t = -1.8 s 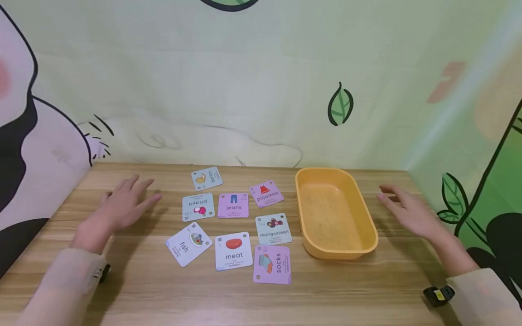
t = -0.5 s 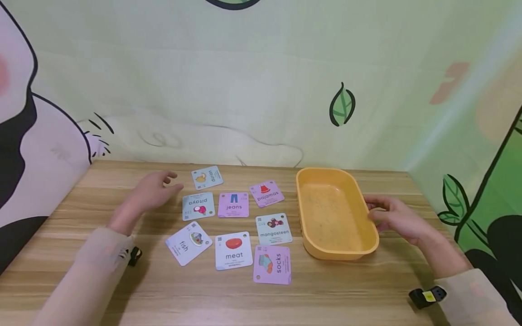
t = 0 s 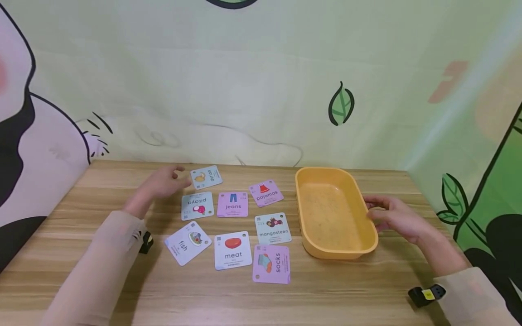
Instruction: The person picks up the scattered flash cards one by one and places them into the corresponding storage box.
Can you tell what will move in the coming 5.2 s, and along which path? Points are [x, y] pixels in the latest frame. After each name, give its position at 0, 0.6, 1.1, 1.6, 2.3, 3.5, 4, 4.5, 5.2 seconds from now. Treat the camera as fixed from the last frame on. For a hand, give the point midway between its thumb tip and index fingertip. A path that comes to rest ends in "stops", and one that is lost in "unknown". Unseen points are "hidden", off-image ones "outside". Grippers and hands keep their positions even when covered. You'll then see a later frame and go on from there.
light blue durian flash card: [206, 177] [206, 176] [204, 178] [202, 179] [202, 178] [224, 177] [251, 189] [269, 196] [292, 206]
left hand: [191, 173] [200, 173] [200, 177] [198, 176] [196, 172] [215, 170] [239, 182] [255, 188] [276, 197]

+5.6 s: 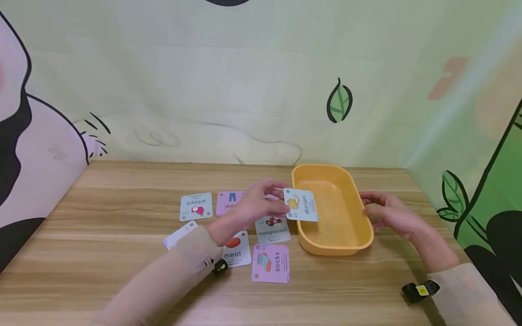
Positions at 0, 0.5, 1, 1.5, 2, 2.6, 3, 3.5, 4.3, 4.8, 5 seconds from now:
light blue durian flash card: [300, 205] [309, 215] [315, 219] stops
left hand: [284, 195] [292, 195] [288, 194] [274, 196] [243, 193] [223, 196] [211, 198] [201, 201] [198, 202] [194, 195] [191, 193]

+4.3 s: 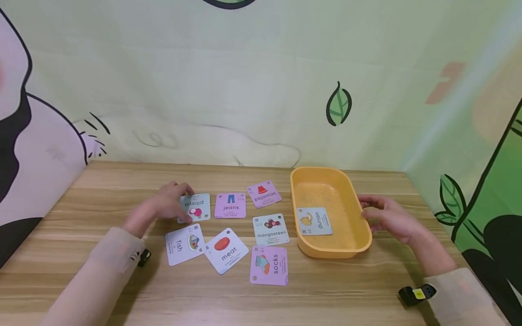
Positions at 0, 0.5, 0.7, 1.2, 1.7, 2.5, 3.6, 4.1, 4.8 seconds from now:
light blue pitaya flash card: [194, 207] [191, 205] [191, 204] [194, 202] [196, 198] [218, 203] [252, 204] [268, 201] [292, 204]
left hand: [196, 203] [193, 196] [190, 194] [189, 192] [191, 190] [210, 194] [241, 195] [255, 194] [279, 196]

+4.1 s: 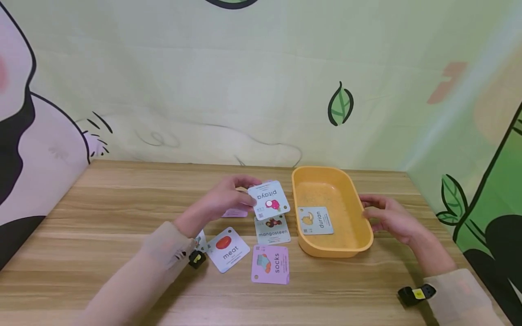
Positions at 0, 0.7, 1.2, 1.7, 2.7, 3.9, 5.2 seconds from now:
light blue pitaya flash card: [269, 200] [293, 203] [306, 208] [315, 219] stops
left hand: [256, 193] [280, 196] [293, 197] [293, 199] [259, 209] [214, 222] [193, 236]

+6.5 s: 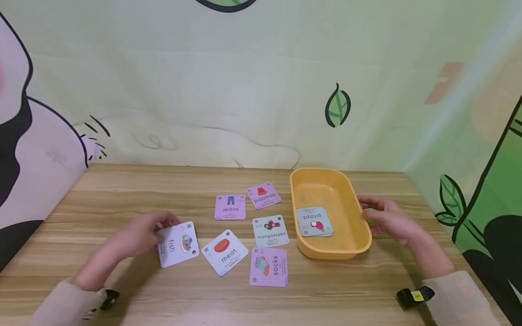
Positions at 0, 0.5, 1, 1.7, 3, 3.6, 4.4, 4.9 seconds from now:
white fish flash card: [178, 244] [177, 240] [191, 232] [216, 231] [260, 216] [282, 204] [299, 196] [304, 204]
left hand: [175, 228] [175, 224] [186, 218] [208, 218] [247, 206] [267, 197] [284, 189] [294, 191]

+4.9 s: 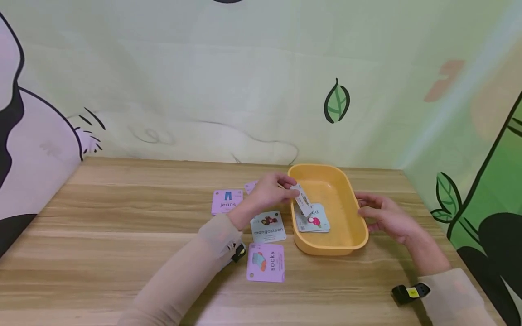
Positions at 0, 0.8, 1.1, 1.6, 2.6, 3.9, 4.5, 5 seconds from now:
white fish flash card: [302, 200] [311, 207] stops
left hand: [292, 187] [289, 184] [288, 184] [274, 183] [238, 188] [223, 198] [220, 193] [219, 191]

